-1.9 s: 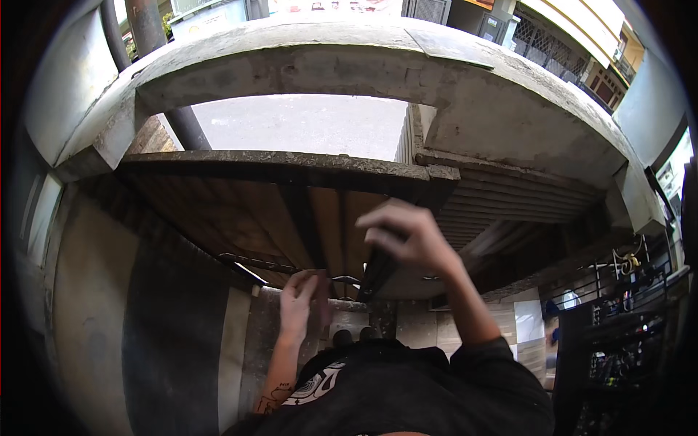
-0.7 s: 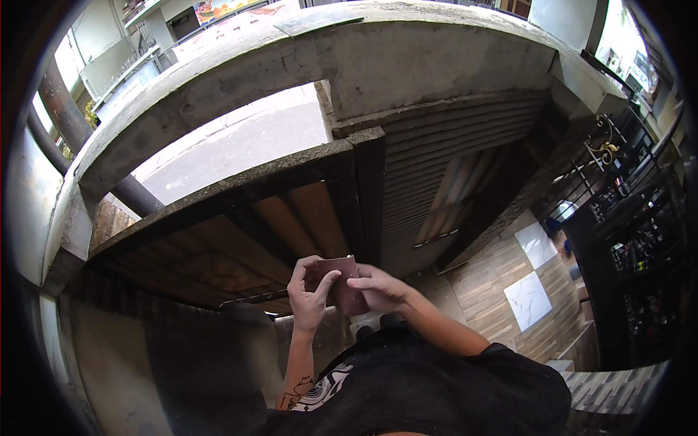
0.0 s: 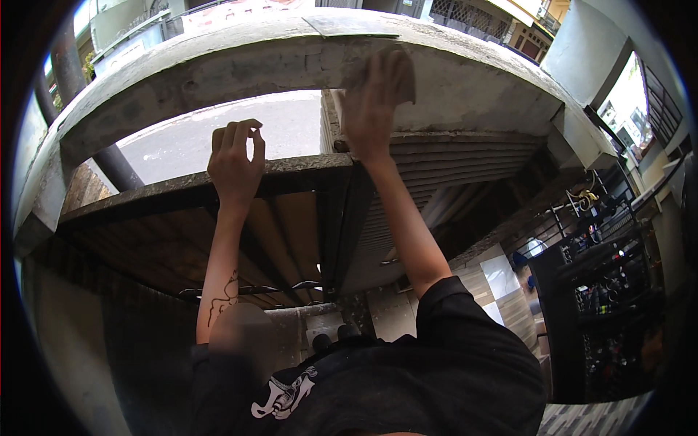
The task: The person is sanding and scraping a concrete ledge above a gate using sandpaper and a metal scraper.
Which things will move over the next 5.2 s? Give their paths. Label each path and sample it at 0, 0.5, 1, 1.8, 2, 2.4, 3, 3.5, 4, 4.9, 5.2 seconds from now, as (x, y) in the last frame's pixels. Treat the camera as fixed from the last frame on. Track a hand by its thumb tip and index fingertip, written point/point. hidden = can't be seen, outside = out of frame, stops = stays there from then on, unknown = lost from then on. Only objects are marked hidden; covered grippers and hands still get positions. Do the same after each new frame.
reddish-brown sandpaper sheet: (389, 76) (475, 96) (430, 94) (395, 92) (465, 99) (386, 91) (413, 84) (402, 90) (389, 98) (419, 79) (387, 90)
left hand: (255, 136)/(255, 132) (266, 138)/(258, 135) (265, 141)/(258, 143) (267, 141)/(258, 146) (274, 139)/(264, 146) (272, 141)/(263, 150) (269, 142)/(260, 149) (307, 147)/(307, 144) (390, 122)/(393, 96) (440, 113)/(450, 70) (389, 133)/(426, 115)
right hand: (348, 87)/(378, 57) (434, 78)/(462, 68) (424, 96)/(455, 79) (398, 109)/(416, 80) (419, 95)/(442, 74) (419, 98)/(441, 70) (394, 102)/(419, 72) (376, 121)/(393, 86) (406, 194)/(415, 158) (420, 278)/(415, 262) (409, 295)/(404, 280)

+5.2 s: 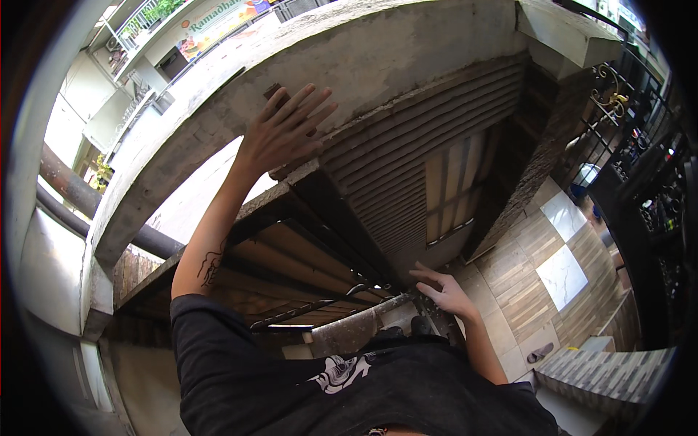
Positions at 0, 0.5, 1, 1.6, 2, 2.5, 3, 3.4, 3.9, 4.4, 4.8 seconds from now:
reddish-brown sandpaper sheet: (288, 107) (365, 161) (414, 257) (398, 253) (389, 243) (385, 249) (283, 112) (329, 72) (293, 95) (283, 106) (365, 49)
left hand: (319, 141)/(337, 107) (347, 174)/(362, 150) (400, 264)/(412, 245) (389, 261)/(379, 227) (375, 284)/(403, 252) (373, 273)/(382, 258) (289, 136)/(304, 107) (334, 104)/(345, 62) (296, 127)/(306, 83) (284, 135)/(292, 94) (366, 83)/(378, 45)
right hand: (419, 287)/(413, 271) (391, 274)/(384, 249) (407, 263)/(411, 248) (403, 266)/(406, 261) (409, 240)/(396, 218) (395, 233)/(376, 216) (431, 229)/(417, 209) (431, 248)/(417, 240) (447, 269)/(435, 262) (458, 284)/(448, 277) (439, 270)/(429, 261)

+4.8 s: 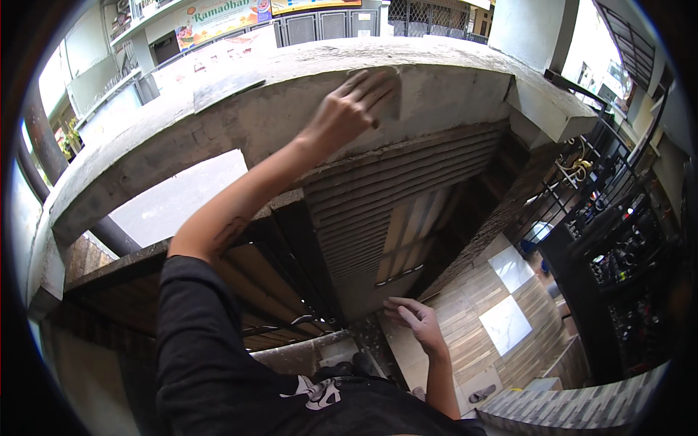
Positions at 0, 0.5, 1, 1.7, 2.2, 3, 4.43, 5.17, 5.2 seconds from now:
reddish-brown sandpaper sheet: (378, 94) (377, 96) (299, 123) (282, 129) (350, 107) (292, 123) (311, 124) (272, 128) (279, 124)
left hand: (369, 125)/(392, 93) (372, 126)/(381, 96) (308, 167)/(315, 117) (286, 164)/(306, 131) (340, 137)/(373, 117) (291, 151)/(316, 126) (310, 148)/(336, 127) (272, 154)/(298, 129) (272, 152)/(299, 127)
right hand: (401, 309)/(391, 300) (381, 322)/(372, 313) (394, 346)/(388, 338) (390, 337)/(382, 329) (395, 337)/(388, 330) (391, 328)/(385, 323) (409, 329)/(403, 324) (401, 320)/(392, 312) (404, 321)/(395, 313)

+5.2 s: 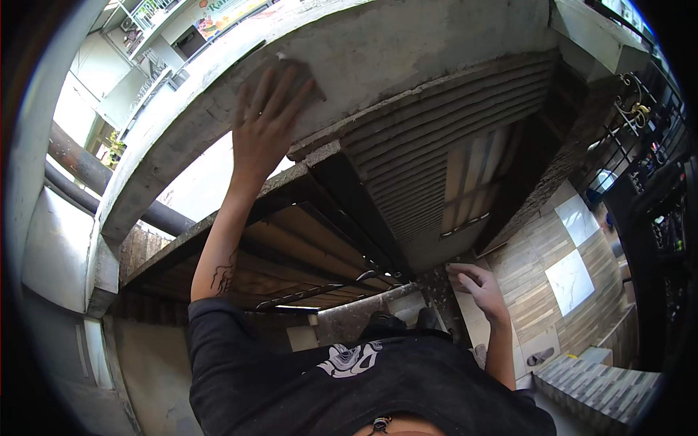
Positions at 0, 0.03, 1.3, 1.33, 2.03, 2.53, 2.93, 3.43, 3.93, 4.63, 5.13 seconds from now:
reddish-brown sandpaper sheet: (288, 84) (295, 77) (330, 55) (347, 46) (392, 24) (377, 40) (330, 76) (393, 36) (398, 29) (410, 29) (403, 24)
left hand: (295, 109)/(316, 78) (295, 107)/(316, 76) (331, 87)/(354, 61) (348, 75)/(373, 50) (384, 54)/(417, 30) (373, 70)/(404, 47) (337, 103)/(364, 77) (385, 63)/(418, 44) (410, 41)/(425, 18) (408, 58)/(421, 39) (395, 48)/(428, 32)
right hand: (458, 273)/(450, 264) (461, 275)/(452, 265) (432, 271)/(421, 264) (429, 271)/(418, 263) (437, 279)/(427, 267) (442, 286)/(433, 274) (472, 290)/(468, 280) (489, 277)/(486, 266) (472, 267)/(469, 257) (478, 276)/(475, 267) (471, 272)/(468, 263)

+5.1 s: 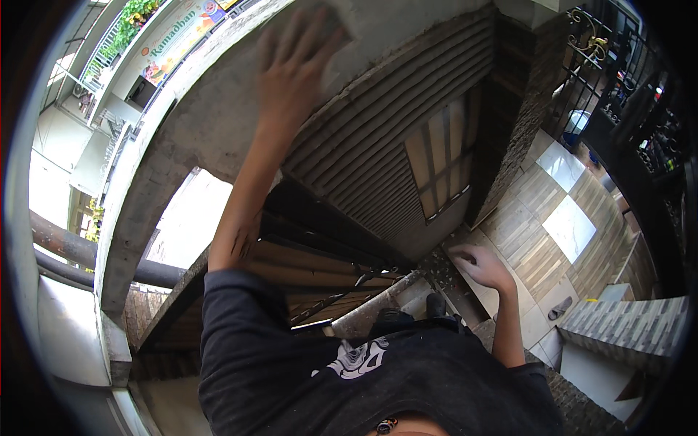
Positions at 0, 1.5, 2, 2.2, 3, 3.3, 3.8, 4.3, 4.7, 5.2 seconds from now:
reddish-brown sandpaper sheet: (314, 33) (268, 99) (311, 48) (254, 126) (271, 80) (278, 79) (313, 24) (293, 35) (214, 140) (212, 156)
left hand: (313, 60)/(341, 33) (276, 127)/(295, 96) (315, 82)/(341, 55) (264, 146)/(279, 116) (278, 106)/(299, 74) (289, 106)/(306, 77) (299, 56)/(333, 32) (294, 61)/(322, 37) (225, 159)/(229, 135) (222, 175)/(228, 150)
right hand: (457, 261)/(454, 252) (470, 279)/(465, 271) (468, 268)/(464, 259) (476, 287)/(473, 277) (475, 286)/(471, 277) (467, 275)/(462, 265) (457, 265)/(454, 256) (485, 284)/(485, 277) (488, 294)/(486, 288) (486, 287)/(483, 280)

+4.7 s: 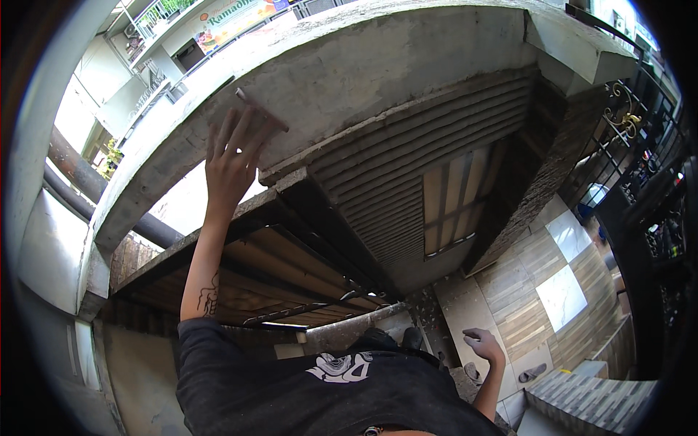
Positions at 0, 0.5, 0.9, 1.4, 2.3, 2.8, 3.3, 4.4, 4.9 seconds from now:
reddish-brown sandpaper sheet: (255, 122) (248, 137) (258, 133) (280, 120) (308, 84) (296, 100) (343, 83) (374, 68) (327, 86)
left hand: (260, 143)/(270, 122) (252, 156)/(265, 136) (254, 156)/(275, 135) (279, 147)/(300, 128) (299, 107)/(328, 89) (295, 123)/(319, 104) (341, 113)/(359, 95) (393, 108)/(398, 81) (344, 126)/(348, 93)
right hand: (464, 337)/(465, 331) (465, 329)/(463, 323) (456, 321)/(456, 314) (443, 318)/(442, 310) (453, 331)/(455, 325) (455, 340)/(456, 334) (452, 333)/(453, 327) (448, 318)/(452, 310) (446, 337)/(447, 330)

